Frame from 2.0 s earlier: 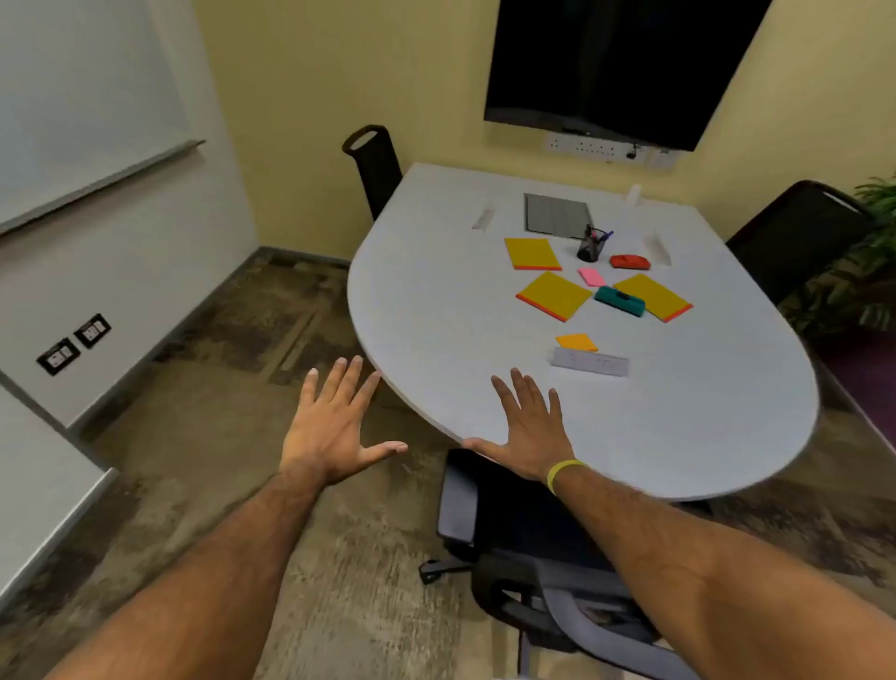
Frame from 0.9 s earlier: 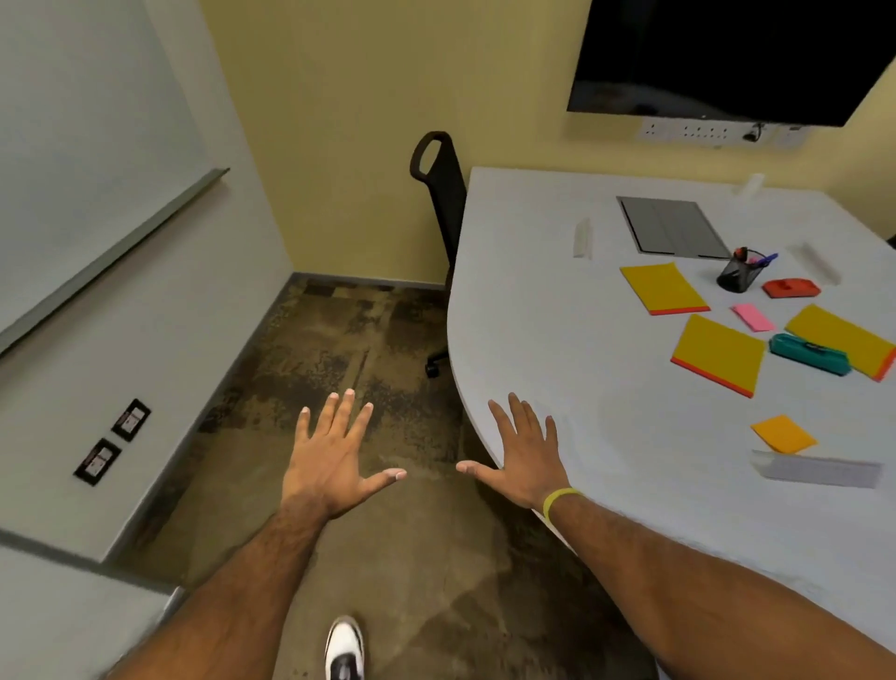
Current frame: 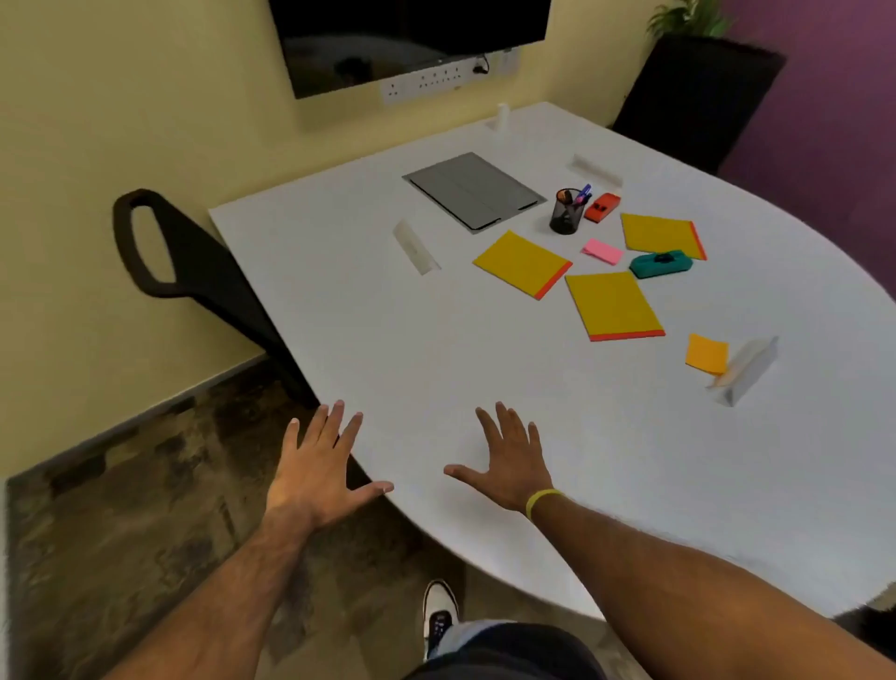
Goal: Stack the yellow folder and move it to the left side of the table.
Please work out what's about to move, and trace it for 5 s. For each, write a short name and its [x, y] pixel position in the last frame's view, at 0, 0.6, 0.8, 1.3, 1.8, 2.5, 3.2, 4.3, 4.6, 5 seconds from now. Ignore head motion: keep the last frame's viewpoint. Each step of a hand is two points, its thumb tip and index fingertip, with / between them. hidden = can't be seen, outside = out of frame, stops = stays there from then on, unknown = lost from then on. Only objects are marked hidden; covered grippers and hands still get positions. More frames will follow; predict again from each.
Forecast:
yellow folder with red edge: [615, 306] [615, 306] [615, 306] [615, 306] [615, 306] [615, 306] [609, 312] [570, 281] [553, 280] [543, 253]
left hand: [392, 477]/[355, 405] [459, 322]/[451, 285] [477, 311]/[479, 281] [492, 276]/[495, 260] [496, 271]/[499, 266] [519, 250]/[523, 253] [503, 245]/[506, 245] [525, 233]/[533, 235] [533, 243]/[540, 243] [534, 218]/[534, 233]
right hand: [450, 466]/[483, 406] [487, 341]/[531, 317] [495, 318]/[542, 303] [524, 291]/[561, 288] [532, 281]/[540, 289] [583, 256]/[583, 256] [602, 311]/[627, 349] [613, 227]/[618, 235] [599, 238]/[608, 247] [624, 233]/[637, 239]

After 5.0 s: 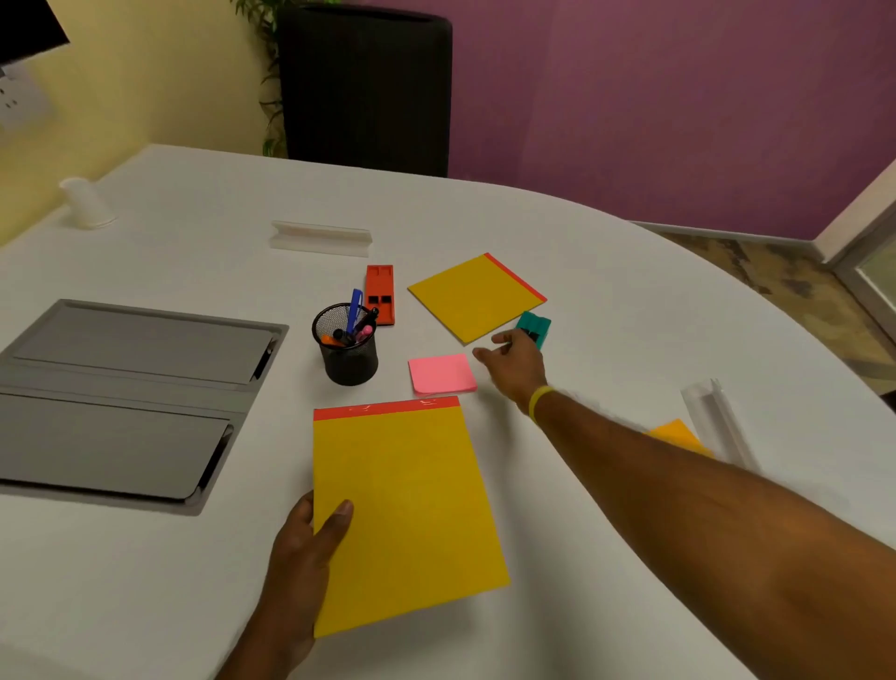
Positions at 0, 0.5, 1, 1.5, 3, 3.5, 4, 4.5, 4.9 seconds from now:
yellow folder with red edge: [403, 512] [399, 488] [394, 490] [412, 502] hidden hidden hidden hidden hidden
yellow folder with red edge: [476, 297] [476, 297] [474, 290] [474, 266] outside outside outside hidden hidden
left hand: [356, 506]/[352, 480] [351, 496]/[355, 462] [351, 491]/[352, 462] [364, 485]/[364, 472] outside/[452, 617] outside/[457, 674] outside unknown
right hand: [475, 348]/[493, 342] [441, 327]/[467, 310] [450, 316]/[451, 315] [511, 273]/[504, 270] [600, 657]/[619, 585] outside/[625, 663] outside unknown

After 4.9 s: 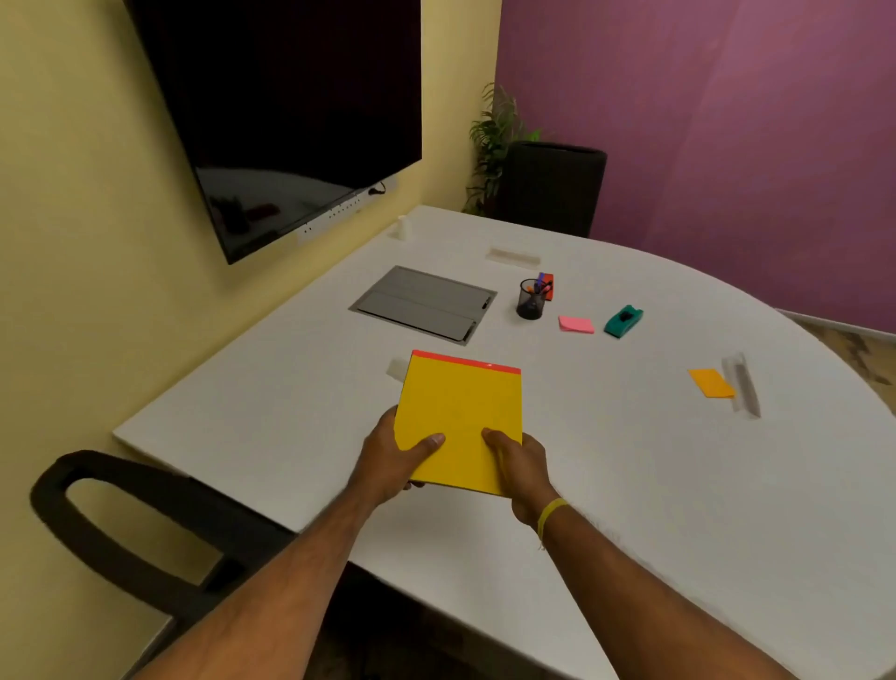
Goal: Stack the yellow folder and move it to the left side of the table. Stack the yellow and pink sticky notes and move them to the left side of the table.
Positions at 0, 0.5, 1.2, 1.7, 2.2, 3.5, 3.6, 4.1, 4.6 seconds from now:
yellow folder with red edge: [461, 422] [367, 406] [310, 377] [318, 341] [339, 319] [331, 306] stops
left hand: [431, 434]/[407, 404] [289, 407]/[286, 379] [237, 355]/[240, 340] [251, 317]/[258, 318] [272, 357]/[271, 339] [271, 346]/[276, 330] [269, 343]/[279, 324] [296, 359]/[322, 317] [418, 462]/[439, 383]
right hand: [481, 431]/[486, 428] [348, 411]/[365, 409] [277, 373]/[297, 367] [289, 329]/[309, 322] [315, 310]/[332, 307] [305, 344]/[338, 322] [305, 349]/[341, 326] [341, 401]/[400, 373] [468, 538]/[544, 498]

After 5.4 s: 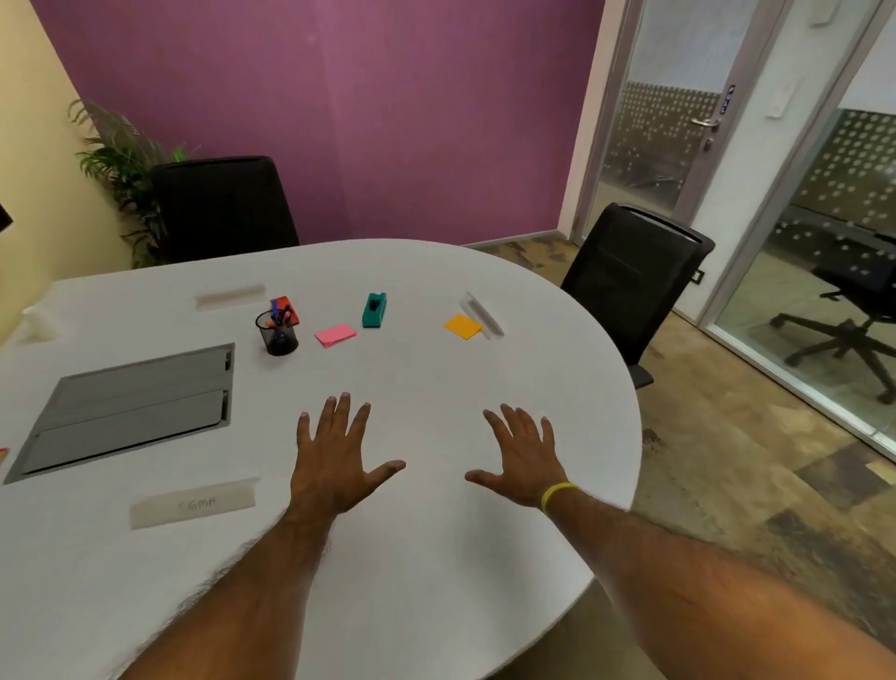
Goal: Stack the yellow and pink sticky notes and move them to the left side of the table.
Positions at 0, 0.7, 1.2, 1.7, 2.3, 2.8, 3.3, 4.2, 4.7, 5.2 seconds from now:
yellow-orange sticky note pad: [463, 327] [463, 327] [454, 324] [452, 332] [394, 347] [321, 372] [302, 377] [308, 366] [313, 386] [295, 496]
pink sticky note pad: [335, 335] [335, 335] [335, 335] [335, 335] [335, 335] [331, 335] [315, 336] [317, 382] [323, 412] [308, 529]
left hand: [400, 451]/[362, 398] [414, 379]/[377, 363] [428, 357]/[393, 347] [429, 353]/[397, 343] [393, 335]/[381, 341] [314, 371]/[305, 368] [292, 377]/[283, 371] [293, 378]/[298, 373] [293, 408]/[294, 403] [260, 524]/[268, 524]
right hand: [469, 468]/[490, 407] [467, 372]/[474, 349] [454, 329]/[458, 313] [455, 328]/[457, 312] [395, 331]/[396, 332] [340, 330]/[338, 323] [325, 338]/[320, 329] [335, 376]/[319, 377] [347, 389]/[340, 370] [320, 503]/[319, 509]

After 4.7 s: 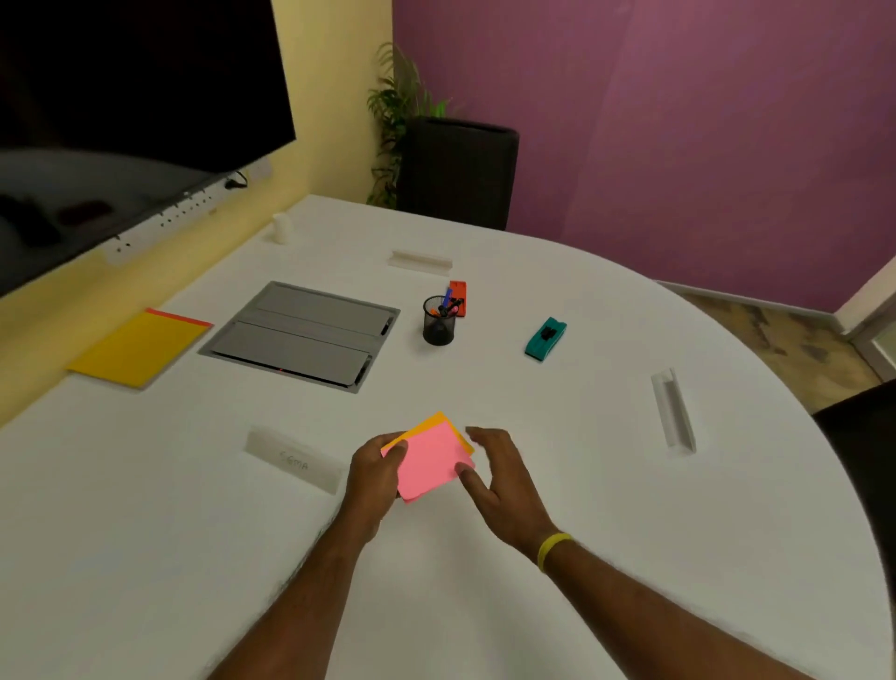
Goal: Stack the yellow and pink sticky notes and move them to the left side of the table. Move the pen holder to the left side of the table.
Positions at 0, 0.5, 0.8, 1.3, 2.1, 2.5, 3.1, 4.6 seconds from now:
yellow-orange sticky note pad: [434, 422] [331, 609] outside outside [23, 545] [74, 443] hidden [163, 362]
pink sticky note pad: [428, 460] [334, 626] outside outside [83, 514] [113, 433] [157, 341] [155, 350]
left hand: [400, 444]/[405, 437] [277, 615]/[291, 609] outside outside outside outside [37, 468]/[56, 441] outside/[137, 557]
right hand: [461, 464]/[466, 432] [349, 630]/[348, 630] outside outside [63, 509]/[73, 522] [95, 422]/[109, 432] [139, 345]/[158, 348] outside/[327, 642]

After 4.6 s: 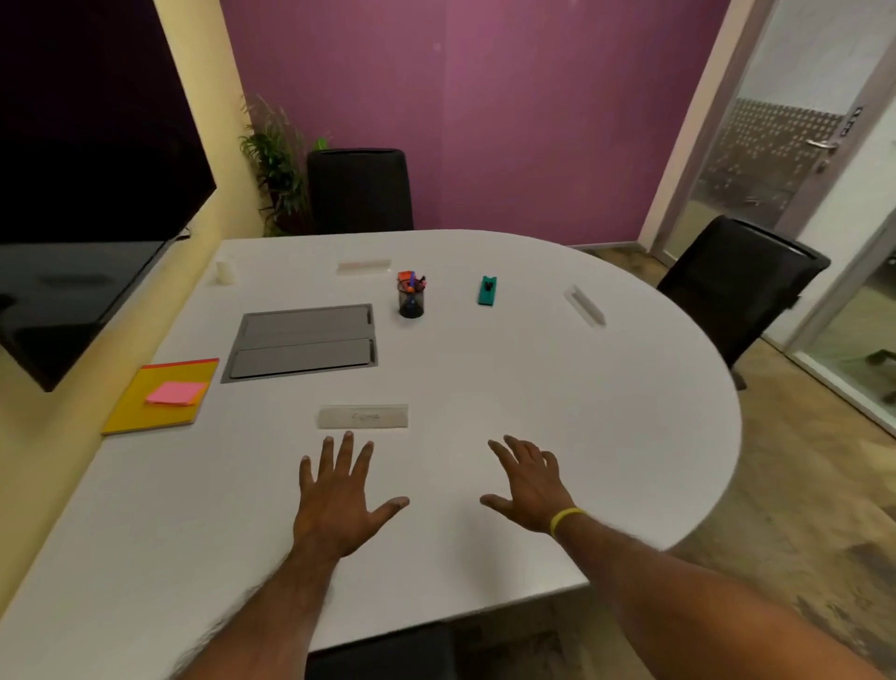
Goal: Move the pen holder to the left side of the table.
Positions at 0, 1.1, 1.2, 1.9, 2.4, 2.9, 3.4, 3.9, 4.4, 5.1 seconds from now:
black mesh pen holder with pens: [410, 297] [410, 297] [410, 297] [410, 297] [409, 294] [395, 299] [333, 339] [248, 371] [222, 375] [223, 374]
left hand: [403, 491]/[365, 437] [474, 389]/[438, 367] [477, 381]/[441, 359] [448, 350]/[420, 337] [423, 341]/[399, 326] [397, 335]/[371, 318] [321, 390]/[283, 384] [266, 440]/[220, 437] [259, 450]/[213, 449] [292, 396]/[254, 395]
right hand: [481, 493]/[493, 438] [518, 405]/[520, 369] [518, 397]/[520, 364] [440, 331]/[454, 312] [397, 300]/[417, 284] [383, 306]/[398, 291] [322, 349]/[335, 329] [236, 385]/[247, 360] [211, 391]/[222, 364] [307, 373]/[302, 337]

